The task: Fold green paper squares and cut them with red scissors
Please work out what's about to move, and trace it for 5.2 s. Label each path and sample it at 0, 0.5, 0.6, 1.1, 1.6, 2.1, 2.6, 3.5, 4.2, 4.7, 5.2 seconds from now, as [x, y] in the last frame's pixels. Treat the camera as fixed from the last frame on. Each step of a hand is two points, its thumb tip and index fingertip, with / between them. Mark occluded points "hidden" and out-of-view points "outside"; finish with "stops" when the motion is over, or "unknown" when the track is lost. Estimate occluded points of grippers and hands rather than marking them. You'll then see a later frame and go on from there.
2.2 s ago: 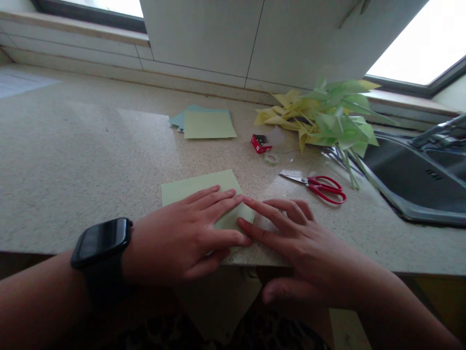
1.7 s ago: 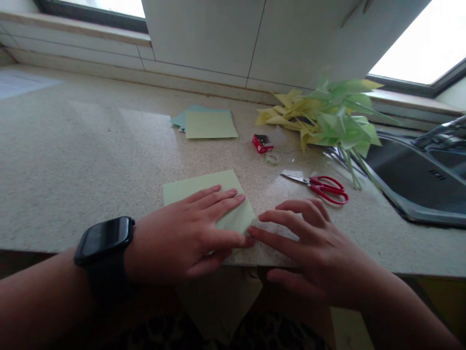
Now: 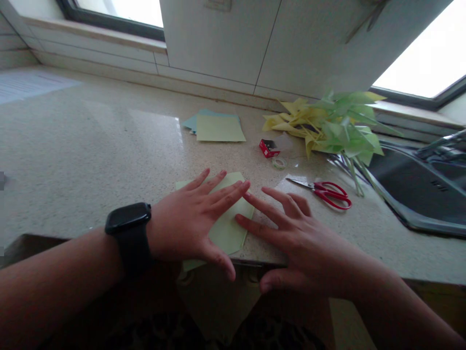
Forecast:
light green paper square: [218, 214] [217, 214] [218, 213] [221, 198] [226, 197] [239, 203] [242, 203] [242, 199] stops
right hand: [258, 290]/[237, 218] [251, 297]/[231, 213] [250, 295]/[232, 211] [236, 290]/[232, 211] [245, 255]/[238, 215] [259, 261]/[249, 240] [263, 261]/[248, 236] [261, 262]/[251, 231] [260, 259]/[250, 226] stops

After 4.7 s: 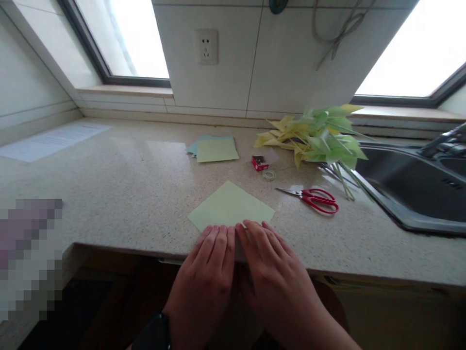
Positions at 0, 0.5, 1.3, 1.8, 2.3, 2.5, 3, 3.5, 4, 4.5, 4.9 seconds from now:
left hand: [222, 263]/[235, 234] [228, 261]/[234, 230] [226, 261]/[232, 228] [227, 262]/[233, 222] [223, 259]/[231, 224] [223, 258]/[230, 221] [227, 258]/[233, 221] [227, 261]/[232, 220] [229, 263]/[232, 217] [230, 263]/[232, 217] [237, 261]/[233, 218]
right hand: [248, 261]/[237, 229] [248, 262]/[237, 230] [248, 263]/[239, 225] [244, 264]/[238, 222] [243, 264]/[237, 221] [240, 263]/[236, 221] [239, 263]/[237, 218] [238, 264]/[236, 219] [240, 263]/[236, 220] [231, 261]/[236, 217] [223, 256]/[235, 214]

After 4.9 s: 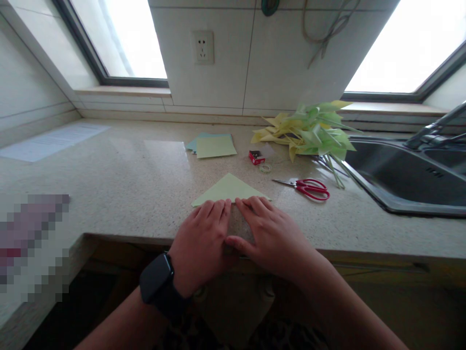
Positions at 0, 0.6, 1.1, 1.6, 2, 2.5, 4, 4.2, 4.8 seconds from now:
light green paper square: [230, 190] [230, 188] [230, 188] [230, 187] [230, 188] [231, 190] [236, 205] stops
left hand: [238, 245]/[233, 207] [243, 244]/[234, 202] [242, 247]/[230, 202] [245, 245]/[232, 201] [248, 243]/[232, 202] [245, 240]/[232, 206] [229, 249]/[232, 219] [232, 247]/[235, 218] [232, 247]/[235, 214]
right hand: [224, 239]/[235, 203] [223, 231]/[237, 200] [223, 230]/[237, 201] [225, 228]/[236, 197] [226, 228]/[236, 201] [235, 229]/[238, 208] [248, 245]/[240, 217] stops

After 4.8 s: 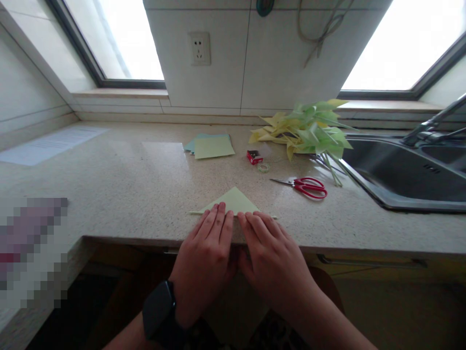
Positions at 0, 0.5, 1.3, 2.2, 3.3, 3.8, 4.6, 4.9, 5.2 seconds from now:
light green paper square: [234, 203] [235, 201] [236, 200] [237, 198] [236, 195] [236, 190] [236, 188] stops
left hand: [231, 247]/[233, 214] [230, 248]/[234, 209] [230, 251]/[233, 203] [231, 247]/[233, 194] [240, 235]/[235, 181] [238, 219]/[235, 174] [244, 223]/[233, 170] [245, 224]/[236, 171] [241, 195]/[242, 176]
right hand: [244, 244]/[237, 218] [244, 247]/[238, 211] [240, 247]/[241, 207] [236, 248]/[241, 198] [223, 224]/[242, 187] [224, 211]/[242, 180] [246, 189]/[243, 188] [238, 193]/[242, 188] [241, 191]/[243, 185]

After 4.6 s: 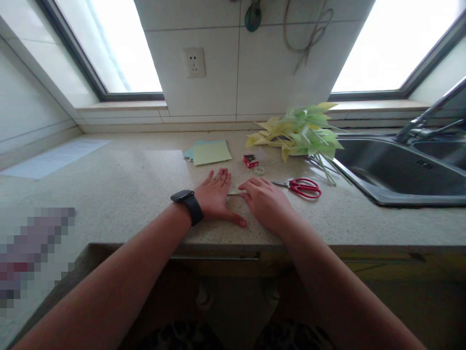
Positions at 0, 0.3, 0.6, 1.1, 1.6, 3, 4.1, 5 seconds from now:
light green paper square: [234, 193] [232, 195] [231, 192] [228, 185] [240, 161] [240, 168] [241, 163] [247, 168]
small clear tape roll: [258, 171] [258, 171] hidden hidden hidden [255, 163] [252, 170] [255, 182]
left hand: [243, 226]/[231, 175] [243, 227]/[234, 176] [238, 199]/[239, 180] [237, 179]/[234, 184] [243, 161]/[243, 171] [243, 163]/[242, 171] [244, 161]/[242, 166] [250, 168]/[249, 174]
right hand: [243, 193]/[240, 192] [236, 197]/[240, 192] [238, 195]/[240, 189] [245, 166]/[245, 169] [238, 157]/[240, 165] [254, 152]/[255, 160] [254, 166]/[254, 171] [257, 181]/[260, 174]

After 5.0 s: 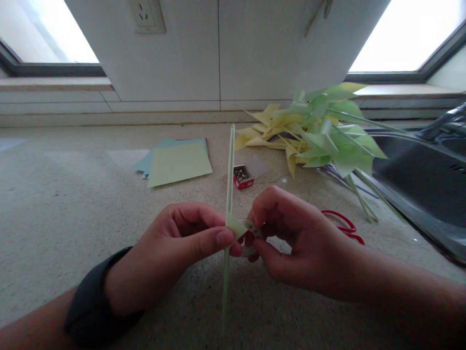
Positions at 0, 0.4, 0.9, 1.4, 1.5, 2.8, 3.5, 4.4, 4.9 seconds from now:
small clear tape roll: [248, 240] [245, 232] [247, 234] [249, 240] [249, 239] [252, 234] [262, 236] [259, 238] [259, 240]
left hand: [236, 231]/[233, 243] [232, 224]/[230, 238] [233, 228]/[231, 239] [237, 231]/[234, 242] [236, 232]/[233, 243] [239, 237]/[240, 243] [236, 241]/[241, 252] [236, 231]/[235, 242] [236, 230]/[235, 241]
right hand: [252, 244]/[260, 235] [252, 237]/[262, 232] [255, 238]/[257, 229] [257, 240]/[266, 240] [257, 244]/[276, 252] [261, 236]/[272, 243] [278, 245]/[277, 266] [270, 242]/[269, 269] [272, 252]/[272, 271]

